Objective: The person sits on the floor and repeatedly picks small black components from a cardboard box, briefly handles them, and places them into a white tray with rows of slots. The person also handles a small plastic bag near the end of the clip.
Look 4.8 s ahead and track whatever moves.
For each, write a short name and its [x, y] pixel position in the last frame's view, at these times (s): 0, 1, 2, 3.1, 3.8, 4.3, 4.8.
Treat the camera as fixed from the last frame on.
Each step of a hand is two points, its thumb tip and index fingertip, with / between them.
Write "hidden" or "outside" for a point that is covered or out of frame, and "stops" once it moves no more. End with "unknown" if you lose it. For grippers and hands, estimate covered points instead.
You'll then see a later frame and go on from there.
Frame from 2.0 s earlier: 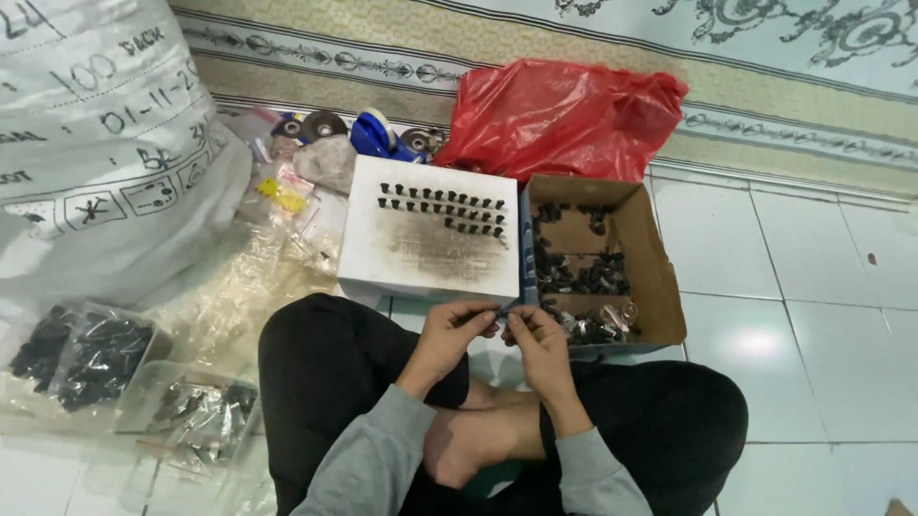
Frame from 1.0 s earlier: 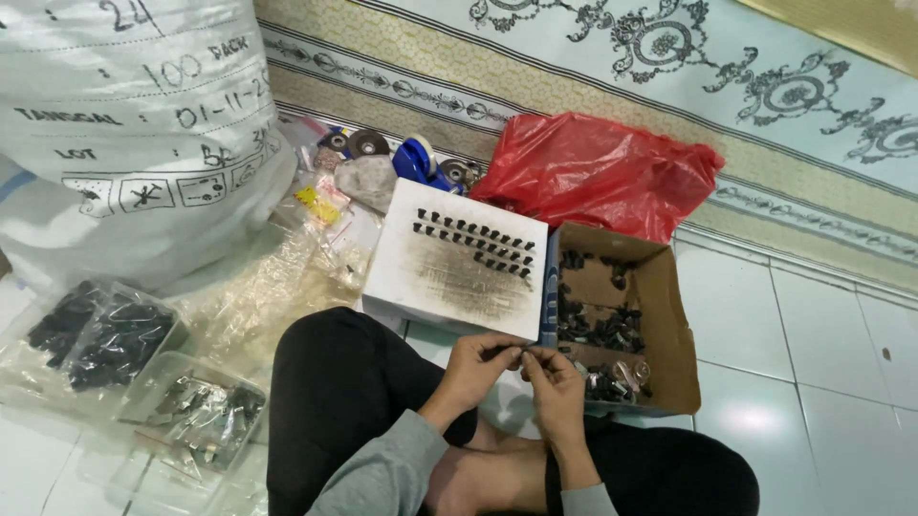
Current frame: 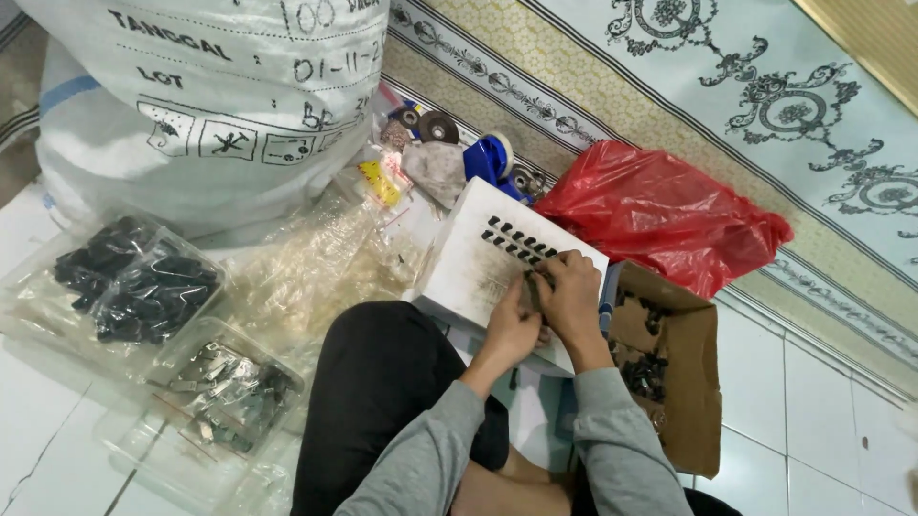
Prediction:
small black component: [529, 272] [538, 268] [540, 298] [537, 274] stops
left hand: [540, 314]/[524, 276] [530, 307]/[514, 280] [533, 304]/[535, 293] [528, 309]/[526, 295] [545, 319]/[538, 317] [548, 299]/[534, 282] [547, 285]/[533, 266]
right hand: [537, 276]/[539, 273] [536, 277]/[541, 275] [542, 306]/[541, 298] [541, 281]/[542, 273] [648, 333]/[656, 339] [652, 398]/[649, 390] [667, 402]/[659, 390]

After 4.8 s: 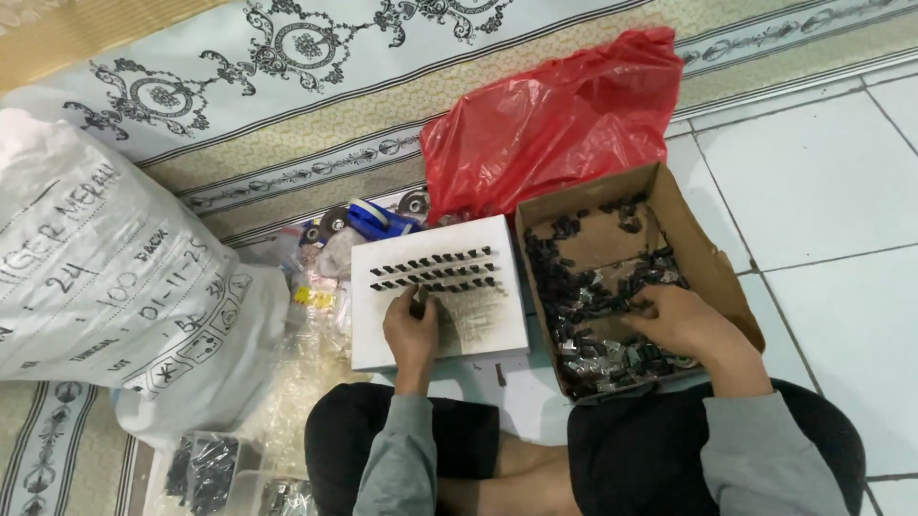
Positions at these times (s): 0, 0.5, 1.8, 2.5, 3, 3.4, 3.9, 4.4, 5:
left hand: [429, 297]/[415, 288] [432, 296]/[422, 285] [429, 299]/[423, 291] [580, 316]/[578, 297] [573, 284]/[567, 277] [584, 298]/[578, 288] [593, 303]/[587, 292] [624, 275]/[612, 291] [634, 274]/[634, 283]
right hand: [624, 318]/[635, 301] [630, 322]/[641, 308] [626, 321]/[638, 309] [652, 264]/[654, 253] [658, 261]/[661, 253] [646, 269]/[649, 259] [646, 277]/[650, 270] [632, 280]/[631, 284] [631, 276]/[627, 283]

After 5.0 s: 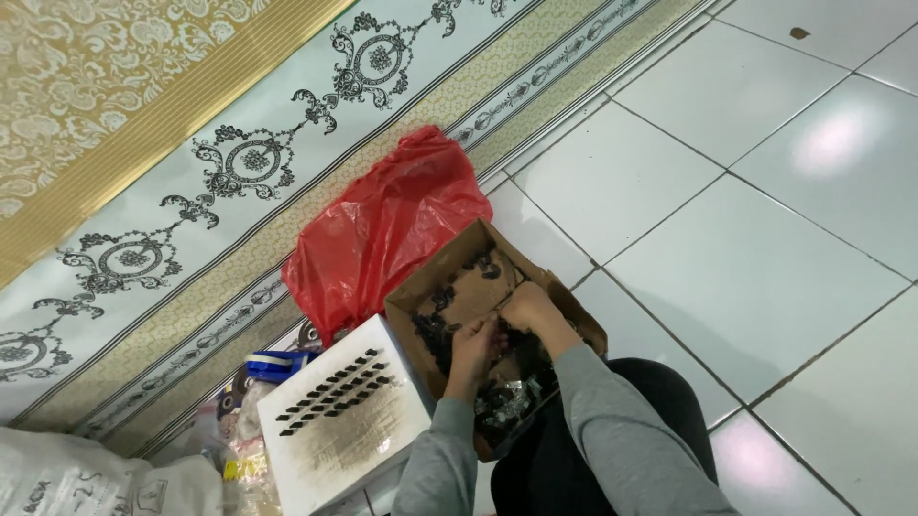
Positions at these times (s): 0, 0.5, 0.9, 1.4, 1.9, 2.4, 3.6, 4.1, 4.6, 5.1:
small black component: hidden hidden [437, 369] [402, 467] [398, 490] [365, 466] [331, 413] [325, 416] [331, 424] [331, 424]
left hand: [496, 315]/[502, 322] [486, 319]/[490, 321] [422, 384]/[428, 371] [373, 496]/[378, 474] [375, 513]/[381, 495] [331, 501]/[336, 481] [341, 484]/[349, 482] [353, 473]/[362, 462] [367, 471]/[371, 453] [431, 446]/[435, 426]
right hand: [513, 311]/[514, 319] [510, 306]/[510, 308] [460, 350]/[463, 339] [396, 479]/[396, 469] [385, 512]/[383, 507] [359, 481]/[360, 472] [320, 428]/[319, 419] [313, 434]/[307, 420] [395, 384]/[384, 374] [524, 380]/[527, 352]

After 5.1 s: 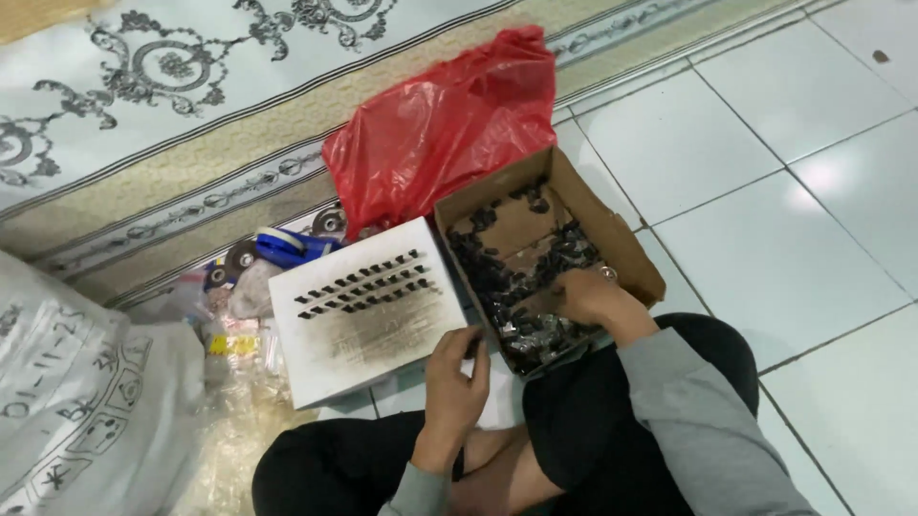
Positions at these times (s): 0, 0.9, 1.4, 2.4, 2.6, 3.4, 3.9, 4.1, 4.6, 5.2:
small black component: hidden hidden hidden hidden [535, 267] [498, 286] [495, 296] [495, 297] [413, 326] [341, 322]
left hand: [483, 345]/[486, 327] [543, 269]/[541, 263] [555, 255]/[556, 248] [546, 266]/[548, 275] [538, 273]/[536, 263] [487, 295]/[486, 282] [490, 300]/[490, 289] [488, 304]/[487, 291] [397, 340]/[398, 326] [321, 374]/[309, 350]
right hand: [552, 309]/[554, 286] [586, 253]/[582, 260] [576, 255]/[573, 264] [576, 273]/[570, 279] [563, 255]/[559, 255] [509, 287]/[507, 296] [495, 301]/[501, 309] [497, 302]/[504, 310] [415, 332]/[414, 329] [337, 324]/[337, 320]

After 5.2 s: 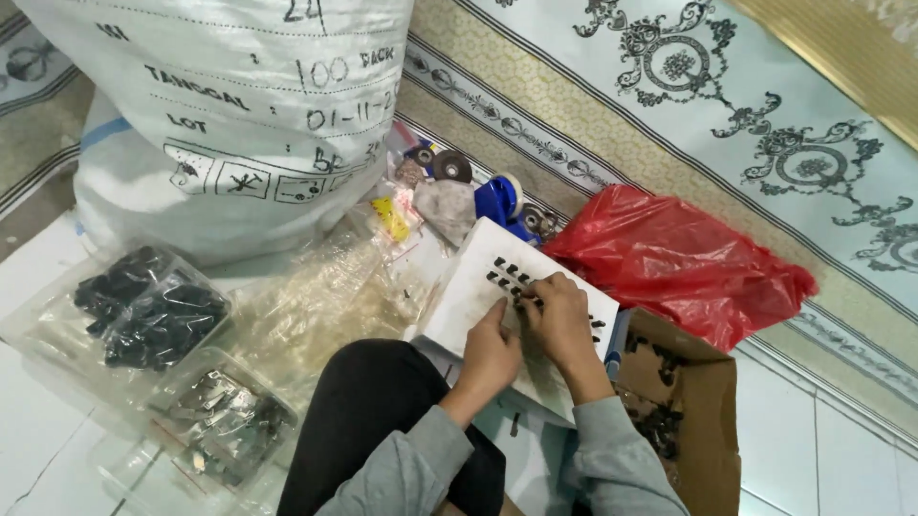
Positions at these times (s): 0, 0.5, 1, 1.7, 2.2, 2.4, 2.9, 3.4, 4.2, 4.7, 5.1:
left hand: [509, 331]/[500, 299] [513, 329]/[507, 296] [515, 326]/[507, 294] [517, 327]/[506, 296] [550, 350]/[539, 370] [605, 388]/[579, 406] [672, 450]/[668, 444] [660, 436]/[655, 436] [649, 415]/[639, 410] [658, 426]/[651, 428] [640, 434]/[637, 437]
right hand: [525, 301]/[527, 298] [515, 301]/[518, 297] [518, 308]/[517, 294] [524, 308]/[525, 292] [639, 397]/[642, 383] [689, 459]/[689, 456] [682, 444]/[671, 438] [691, 435]/[679, 445] [651, 424]/[639, 430] [642, 420]/[634, 425] [646, 431]/[639, 432]

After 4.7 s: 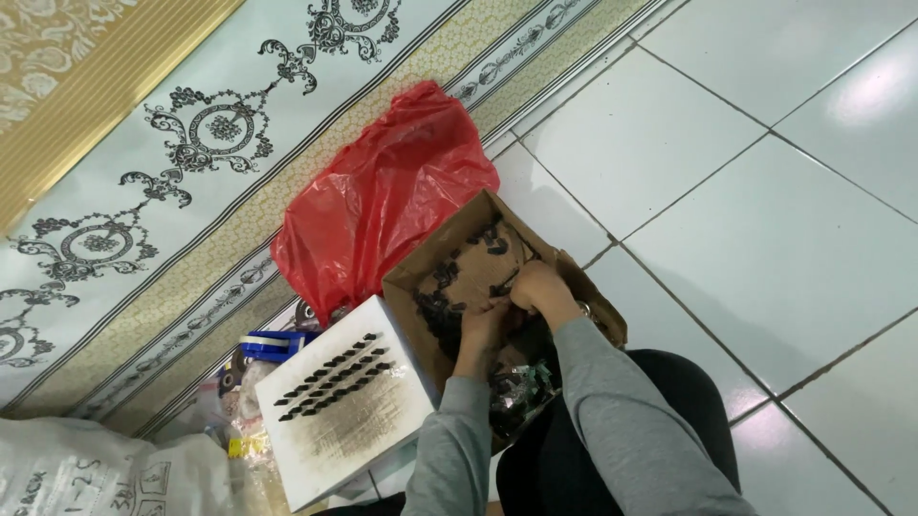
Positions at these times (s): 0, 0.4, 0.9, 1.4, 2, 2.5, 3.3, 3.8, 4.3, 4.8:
small black component: hidden hidden [450, 332] [441, 350] [412, 361] [342, 428] [255, 468] [252, 470] [252, 469] [241, 483]
left hand: [513, 300]/[518, 303] [518, 317]/[521, 320] [446, 329]/[451, 321] [441, 346]/[442, 334] [427, 355]/[426, 344] [305, 467]/[302, 442] [273, 491]/[271, 462] [275, 489]/[273, 461] [278, 486]/[277, 458] [281, 475]/[283, 455]
right hand: [524, 293]/[529, 301] [528, 300]/[530, 305] [485, 299]/[496, 306] [452, 334]/[460, 339] [425, 351]/[433, 349] [370, 409]/[375, 404] [291, 440]/[290, 436] [291, 444]/[285, 440] [288, 444]/[284, 436] [278, 447]/[273, 436]

